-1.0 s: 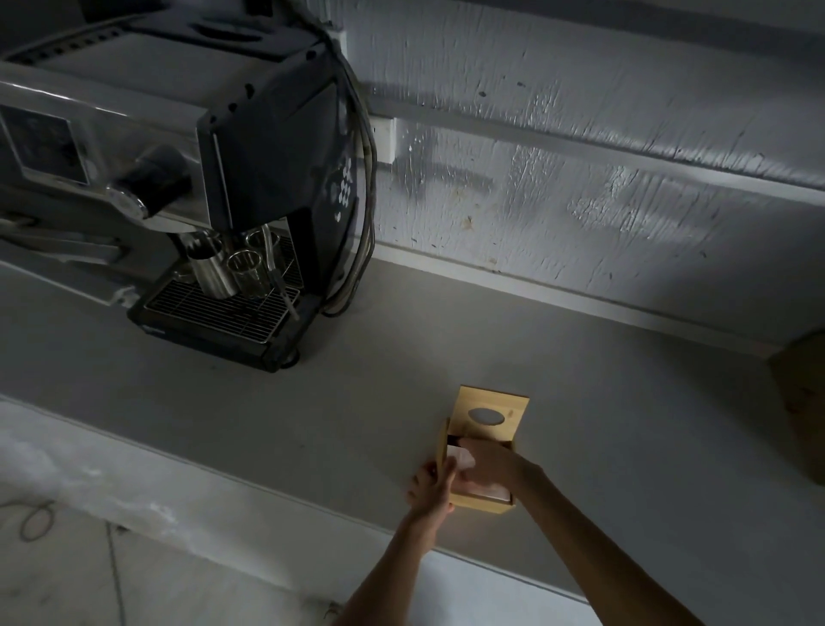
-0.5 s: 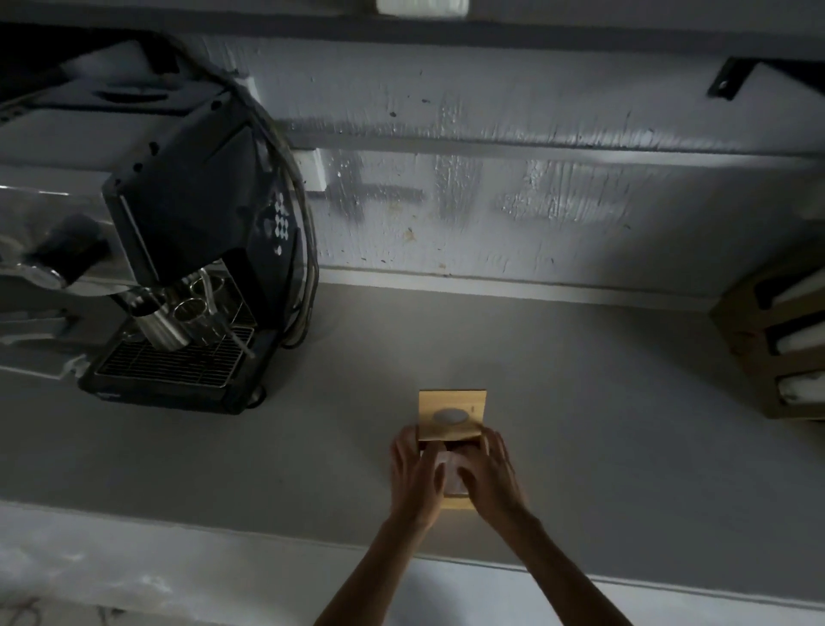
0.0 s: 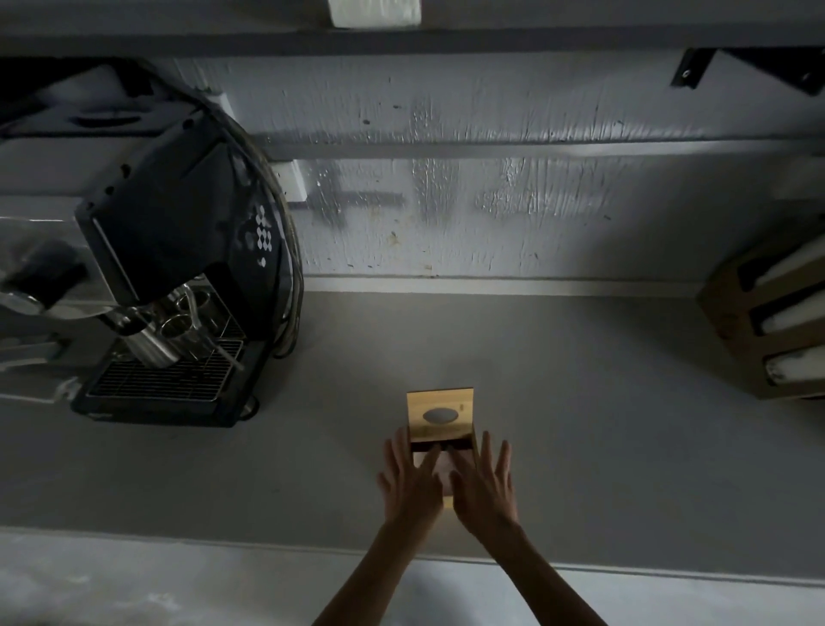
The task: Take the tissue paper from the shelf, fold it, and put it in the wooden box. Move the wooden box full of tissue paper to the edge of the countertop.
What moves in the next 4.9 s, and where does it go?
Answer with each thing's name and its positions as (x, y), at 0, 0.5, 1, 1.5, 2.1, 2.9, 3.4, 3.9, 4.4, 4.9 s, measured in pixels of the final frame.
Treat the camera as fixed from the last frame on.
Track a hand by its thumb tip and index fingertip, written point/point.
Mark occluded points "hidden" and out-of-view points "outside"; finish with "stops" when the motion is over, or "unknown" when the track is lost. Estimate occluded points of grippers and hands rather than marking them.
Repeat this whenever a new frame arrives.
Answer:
wooden tissue box with hinged lid: (443, 470) (443, 470) (443, 470) (445, 472) (485, 491) (488, 492) (487, 488) (487, 489) (589, 460) (603, 358)
left hand: (443, 478)/(435, 447) (439, 503)/(416, 473) (446, 504)/(416, 476) (418, 446)/(416, 441) (451, 464)/(466, 464) (437, 406)/(458, 416) (473, 490)/(459, 446) (466, 492)/(472, 480) (570, 475)/(573, 458) (584, 364)/(577, 355)
right hand: (452, 477)/(449, 444) (456, 482)/(473, 462) (457, 486)/(473, 468) (493, 454)/(486, 452) (519, 490)/(509, 473) (550, 426)/(520, 422) (514, 493)/(525, 445) (517, 494)/(506, 482) (620, 485)/(611, 461) (629, 367)/(625, 358)

